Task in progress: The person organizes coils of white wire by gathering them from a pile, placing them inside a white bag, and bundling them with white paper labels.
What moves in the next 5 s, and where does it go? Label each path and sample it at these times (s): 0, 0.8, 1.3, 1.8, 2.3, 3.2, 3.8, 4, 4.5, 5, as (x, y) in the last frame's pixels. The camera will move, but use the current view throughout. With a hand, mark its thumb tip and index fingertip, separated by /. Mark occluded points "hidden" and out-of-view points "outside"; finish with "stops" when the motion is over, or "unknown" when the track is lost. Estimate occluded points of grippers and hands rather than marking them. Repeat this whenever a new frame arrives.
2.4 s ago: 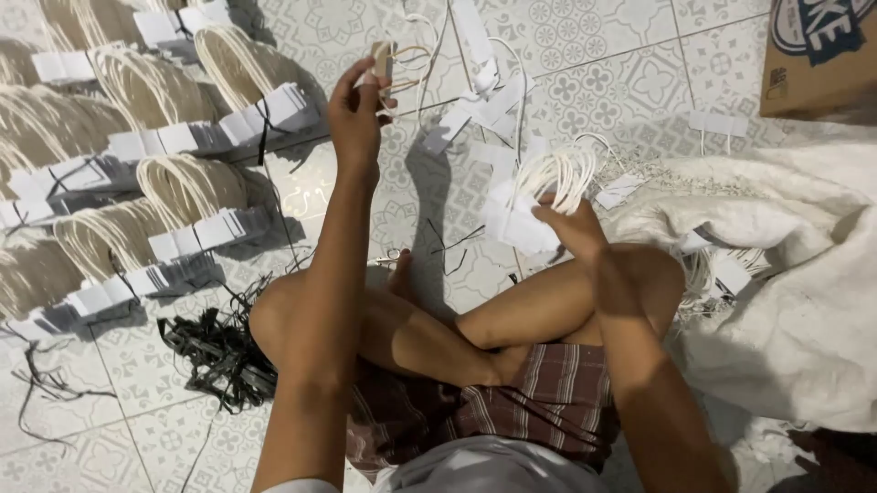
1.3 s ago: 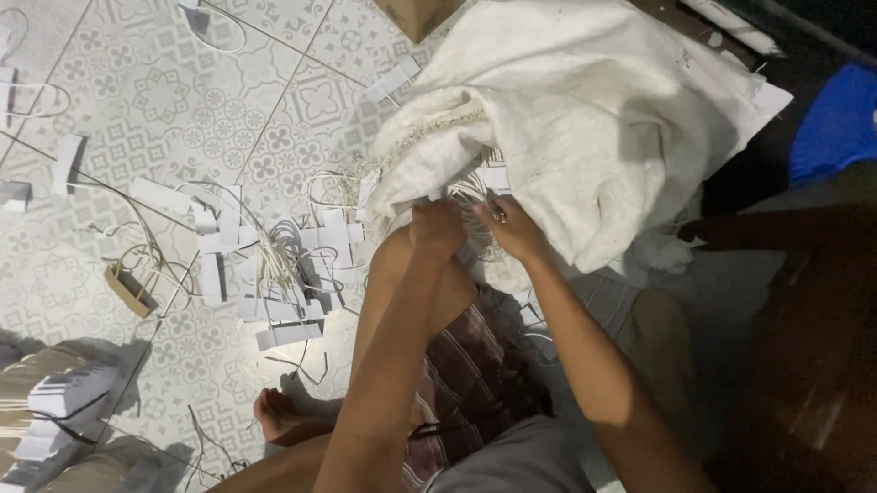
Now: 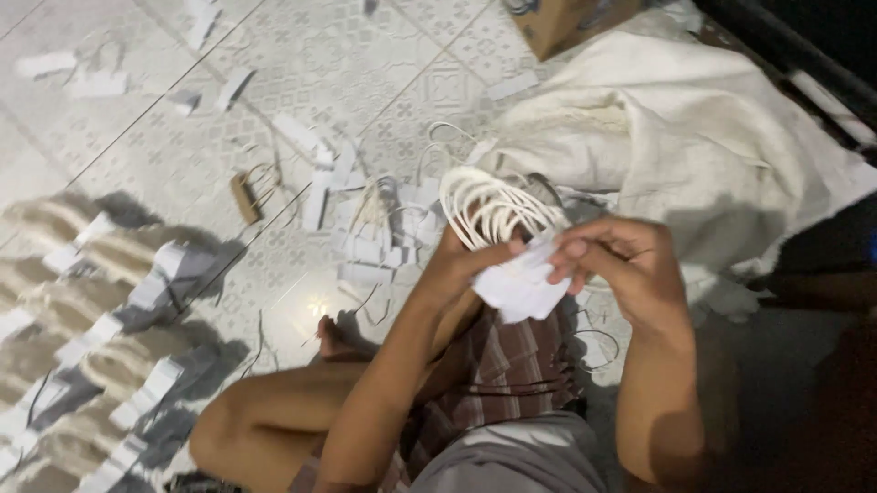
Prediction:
bunch of white cord handles: (504, 240) (383, 309) (338, 250) (345, 233) stops
large white woven sack: (665, 157) (665, 157) (665, 157) (665, 157) (684, 189) (681, 183) (687, 183) (692, 189) (672, 192) (668, 184)
left hand: (517, 251)/(505, 215) (352, 315)/(342, 301) (302, 246)/(269, 245) (404, 223)/(405, 213) (604, 154)/(599, 102) (584, 130)/(602, 59) (578, 184)/(619, 136) (615, 221)/(649, 192) (613, 331)/(639, 299) (608, 190)/(607, 157)
right hand: (573, 243)/(562, 240) (369, 323)/(366, 273) (320, 252)/(335, 235) (559, 213)/(556, 212) (703, 201)/(758, 174) (622, 152)/(621, 143) (644, 218)/(686, 180) (659, 265)/(696, 229) (704, 188)/(721, 195) (681, 214)/(686, 210)

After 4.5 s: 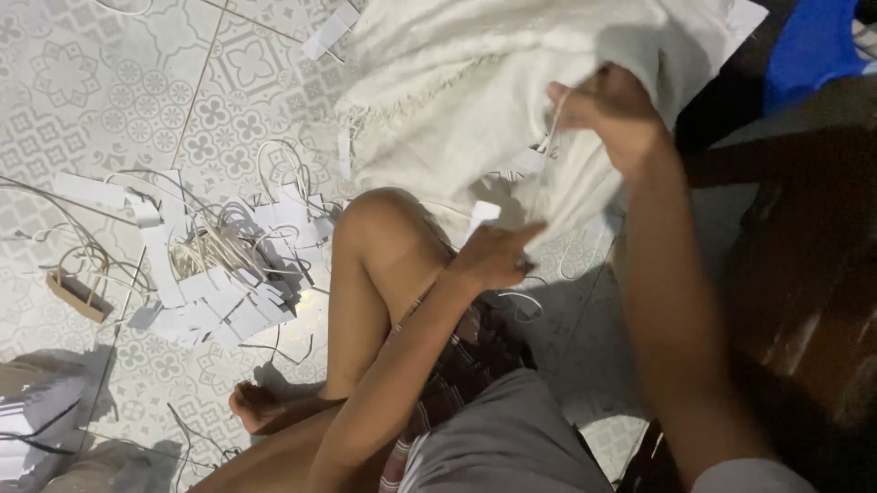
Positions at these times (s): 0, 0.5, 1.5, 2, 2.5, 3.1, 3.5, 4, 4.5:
bunch of white cord handles: (217, 281) (217, 281) (217, 281) (217, 281) (217, 281) (217, 281) (239, 318) (220, 329) (205, 339)
large white woven sack: (534, 96) (528, 87) (536, 76) (522, 77) (508, 87) stops
single white cord handle: hidden hidden hidden (466, 221) (299, 221) (202, 356) hidden hidden hidden
left hand: (530, 268)/(541, 225) (466, 130)/(451, 92) (470, 126)/(476, 61) (456, 232)/(450, 224) (283, 260)/(308, 251) (230, 372)/(211, 371) (282, 368)/(278, 354) (244, 372)/(239, 359) (227, 324)/(199, 297)
right hand: (554, 97)/(573, 96) (544, 130)/(549, 120) (570, 142)/(590, 103) (564, 144)/(577, 126) (492, 202)/(501, 159) (268, 324)/(253, 294) (270, 334)/(260, 307) (261, 353)/(238, 342) (525, 186)/(521, 187)

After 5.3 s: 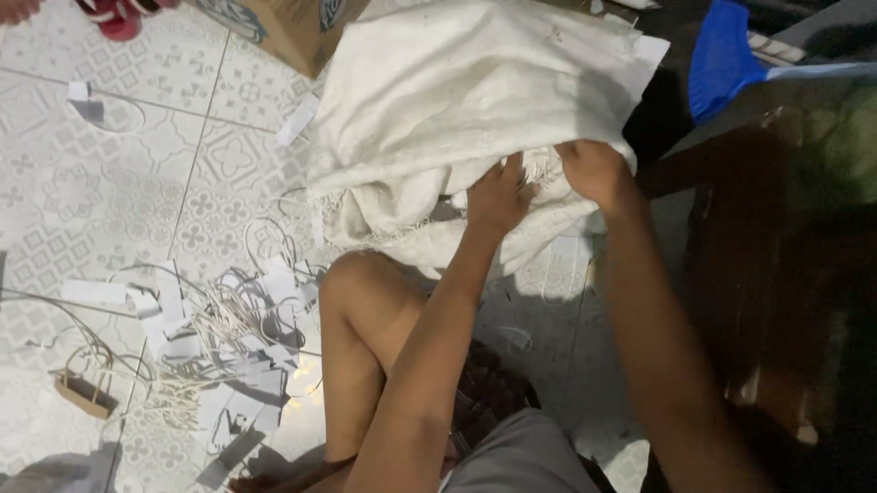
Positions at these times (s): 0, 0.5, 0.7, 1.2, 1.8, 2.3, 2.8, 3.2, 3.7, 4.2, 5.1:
large white woven sack: (480, 116) (488, 124) (489, 125) (488, 123) (482, 134) stops
bunch of white cord handles: (540, 167) (517, 192) (500, 192) (502, 196) (505, 203) (507, 203) (501, 206) (499, 206) (495, 203) (494, 201) (495, 209)
left hand: (529, 188)/(520, 151) (479, 211)/(492, 188) (469, 213)/(485, 184) (496, 206)/(501, 194) (507, 210)/(506, 209) (500, 205)/(503, 197) (494, 207)/(499, 204) (494, 211)/(493, 200) (494, 215)/(495, 202) (494, 213)/(500, 201) (478, 220)/(495, 202)
right hand: (559, 146)/(567, 154) (545, 161)/(567, 151) (508, 206)/(524, 188) (509, 190)/(527, 188) (507, 193)/(521, 200) (504, 212)/(517, 213) (500, 212)/(506, 214) (494, 209)/(505, 206) (500, 211)/(504, 202) (497, 212)/(500, 199) (507, 207)/(493, 201)

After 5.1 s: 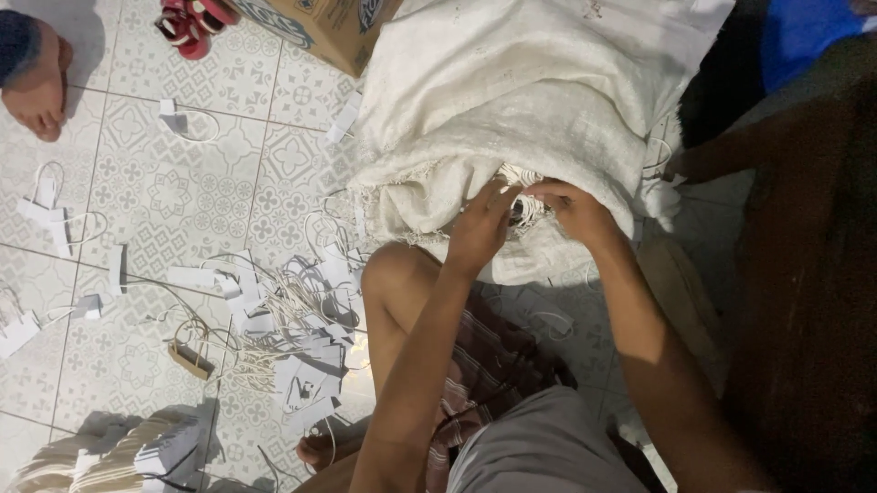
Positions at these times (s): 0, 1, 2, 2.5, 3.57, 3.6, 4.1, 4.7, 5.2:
large white woven sack: (521, 116) (521, 116) (521, 116) (521, 116) (521, 116) (521, 116) (537, 105) (502, 115) (461, 85)
bunch of white cord handles: (523, 196) (521, 194) (521, 195) (519, 190) (513, 204) (513, 204) (412, 238) (252, 369) (259, 433)
left hand: (507, 208)/(521, 189) (511, 208)/(513, 193) (514, 198)/(512, 194) (514, 206)/(508, 199) (496, 226)/(495, 204) (496, 225)/(496, 202) (392, 219)/(386, 207) (200, 370)/(195, 360) (212, 446)/(207, 443)
right hand: (538, 193)/(524, 188) (538, 189)/(532, 183) (538, 193)/(533, 189) (540, 191)/(529, 186) (534, 197)/(546, 193) (535, 195)/(548, 191) (552, 190)/(559, 184) (523, 174)/(531, 170) (401, 222)/(395, 232)

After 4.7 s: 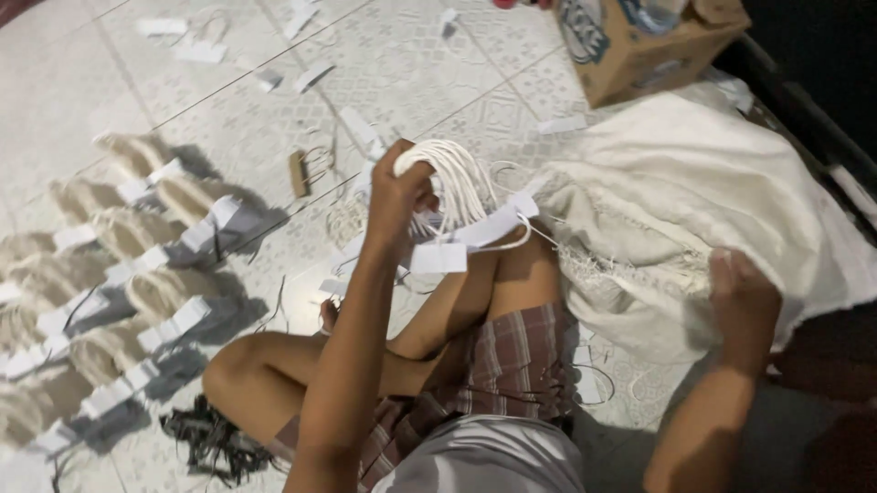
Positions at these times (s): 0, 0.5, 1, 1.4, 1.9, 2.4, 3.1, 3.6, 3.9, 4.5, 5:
large white woven sack: (699, 212) (683, 165) stops
bunch of white cord handles: (452, 203) (403, 247) (417, 289) (385, 305) (380, 277) (385, 248) (417, 225) (410, 258) (361, 258) (379, 259) (365, 266)
left hand: (427, 171)/(429, 161) (369, 226)/(369, 221) (403, 274)/(396, 262) (360, 299)/(362, 279) (375, 266)/(372, 256) (406, 243)/(393, 255) (435, 241)/(432, 248) (384, 248)/(395, 253) (331, 270)/(349, 277) (342, 278)/(358, 288) (319, 291)/(336, 299)
right hand: (720, 259)/(719, 263) (610, 210)/(599, 212) (445, 334)/(466, 238) (634, 165)/(627, 158) (489, 255)/(474, 200) (390, 254)/(375, 226) (387, 194)/(401, 135) (401, 244)/(389, 192) (420, 252)/(419, 245) (402, 255)/(408, 233) (418, 202)/(419, 201)

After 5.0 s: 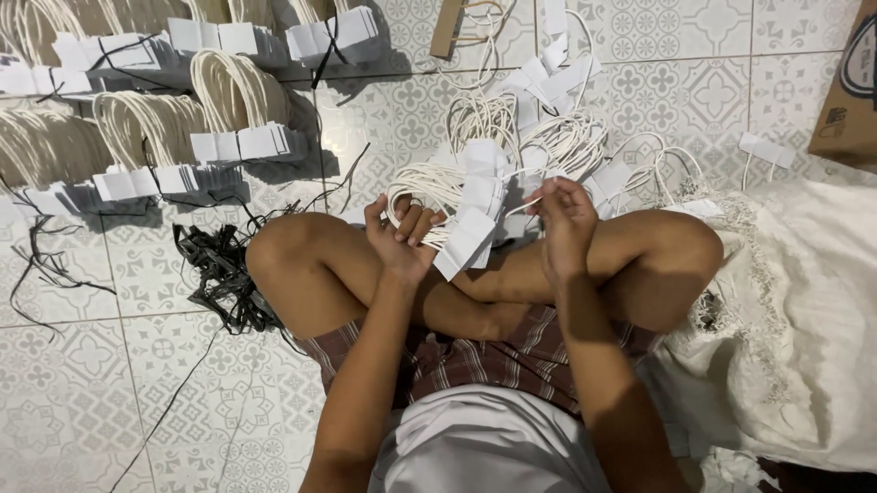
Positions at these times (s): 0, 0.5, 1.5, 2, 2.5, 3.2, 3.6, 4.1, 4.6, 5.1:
bunch of white cord handles: (445, 208) (421, 185) (438, 163) (455, 173) (474, 175) (457, 158) (431, 142) (471, 209) (487, 212) (489, 237)
single white cord handle: (510, 212) (490, 233) (502, 199) (513, 211) (484, 253) (540, 225) (544, 209) (550, 253) (522, 232) hidden
left hand: (380, 197)/(392, 219) (349, 174)/(364, 179) (434, 139)/(414, 112) (425, 137)/(420, 113) (426, 139)/(426, 120) (386, 124)/(388, 113) (352, 116)/(379, 99) (443, 157)/(479, 174) (486, 203)/(490, 217) (494, 225)/(503, 227)
right hand: (550, 184)/(551, 182) (526, 192)/(528, 193) (522, 195)/(505, 232) (534, 212)/(511, 219) (473, 265)/(473, 255) (572, 256)/(562, 229) (581, 224)/(558, 227) (558, 263)/(568, 257) (507, 231)/(546, 174) (530, 225)/(515, 213)

